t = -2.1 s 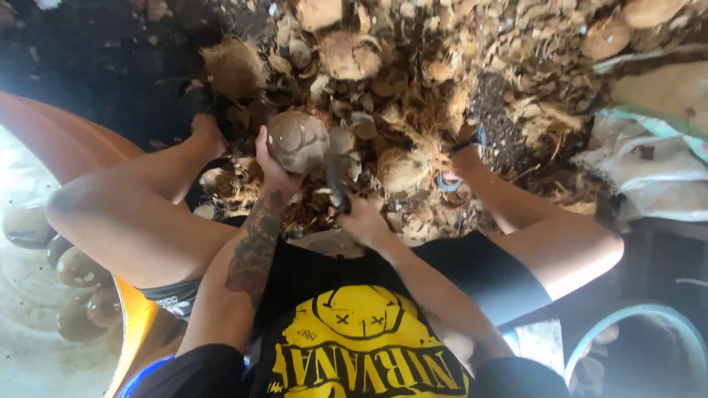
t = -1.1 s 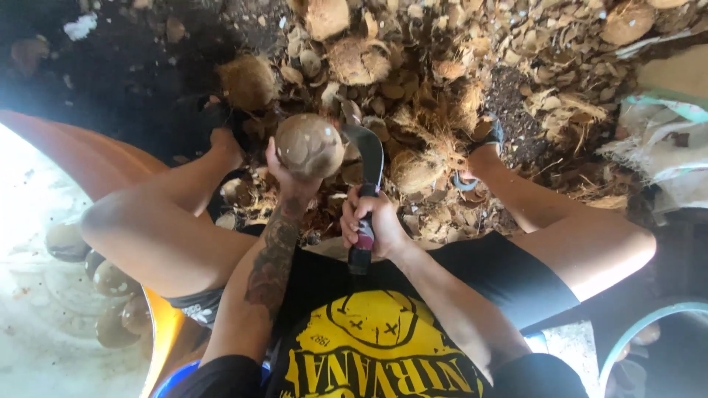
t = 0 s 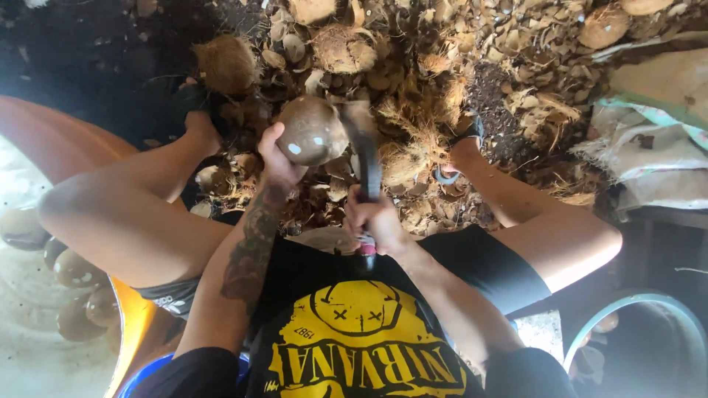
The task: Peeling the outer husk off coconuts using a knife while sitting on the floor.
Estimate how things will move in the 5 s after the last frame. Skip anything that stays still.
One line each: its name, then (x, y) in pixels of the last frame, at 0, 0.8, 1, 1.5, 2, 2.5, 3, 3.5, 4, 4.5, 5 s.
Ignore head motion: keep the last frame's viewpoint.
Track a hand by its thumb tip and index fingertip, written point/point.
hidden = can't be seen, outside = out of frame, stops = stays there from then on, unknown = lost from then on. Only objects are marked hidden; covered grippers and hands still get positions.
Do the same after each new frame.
smooth brown coconut with white spots: (311, 130) (301, 135) (300, 133) (293, 131) (290, 129) (296, 140) (289, 140) (291, 143) (295, 150) (312, 156) (282, 134)
curved dark knife: (368, 171) (376, 164) (359, 165) (408, 210) (399, 156) (361, 170) (364, 187) (331, 170) (368, 176) (379, 151) (456, 169)
left hand: (277, 123)/(298, 111) (262, 106)/(291, 103) (259, 114)/(286, 112) (253, 113)/(276, 108) (247, 108)/(274, 103) (254, 117)/(268, 118) (244, 119)/(270, 112) (256, 124)/(282, 121) (246, 127)/(271, 120) (280, 121)/(309, 124) (252, 125)/(264, 113)
right hand: (355, 226)/(355, 214) (365, 221)/(365, 217) (359, 200)/(357, 203) (353, 201)/(356, 197) (362, 201)/(360, 199) (359, 206)/(354, 202) (360, 217)/(355, 209) (348, 222)/(349, 211) (355, 178)/(342, 171) (345, 168)/(348, 141) (418, 237)/(388, 203)

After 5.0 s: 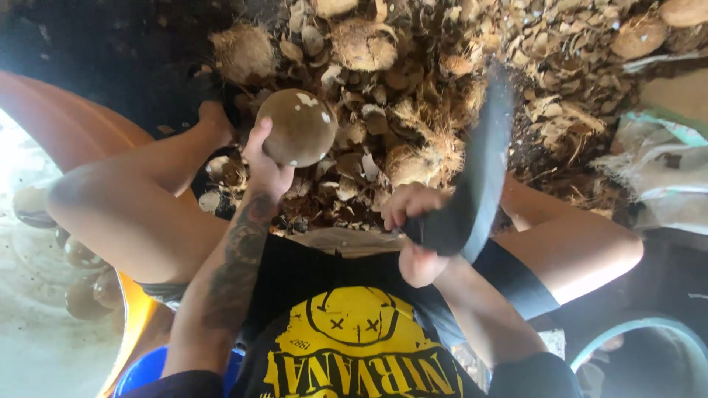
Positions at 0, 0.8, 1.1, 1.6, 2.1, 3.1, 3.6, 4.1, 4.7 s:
smooth brown coconut with white spots: (297, 127) (310, 130) (313, 132) (316, 135) (316, 133) (323, 133) (316, 133) (317, 143) (317, 150)
curved dark knife: (478, 182) (359, 166) (357, 175) (361, 166) (368, 175) (380, 172) (367, 158) (391, 186) (401, 159)
left hand: (267, 117)/(280, 104) (299, 139)/(288, 119) (273, 118)/(298, 104) (288, 122)/(301, 109) (294, 122)/(305, 113) (315, 139)/(303, 118) (283, 123)/(301, 112) (295, 119)/(311, 123) (286, 125)/(318, 120)
right hand: (432, 250)/(403, 211) (371, 192)/(373, 210) (356, 208)/(362, 213) (358, 197)/(358, 208) (373, 230)/(370, 230) (361, 201)/(367, 196) (362, 198)/(359, 197) (375, 212)/(363, 204) (381, 181)/(376, 183)

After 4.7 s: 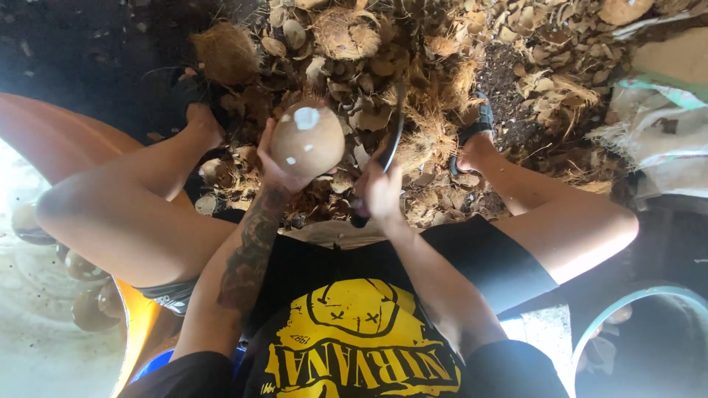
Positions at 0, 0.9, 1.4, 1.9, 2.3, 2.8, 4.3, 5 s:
smooth brown coconut with white spots: (306, 140) (328, 144) (334, 131) outside outside (91, 341) (107, 338) hidden
curved dark knife: (393, 146) (373, 128) (379, 163) stops
left hand: (273, 117)/(306, 110) (307, 116)/(320, 121) (300, 99)/(325, 101) (39, 254)/outside (17, 332)/outside (85, 329)/(80, 324) (85, 318)/(77, 318) (56, 211)/(28, 182)
right hand: (372, 169)/(368, 172) (367, 176)/(377, 142) (333, 100)/(353, 99) outside (21, 301)/(6, 273) (103, 237)/(108, 215) (94, 254)/(98, 241) (80, 104)/(35, 108)

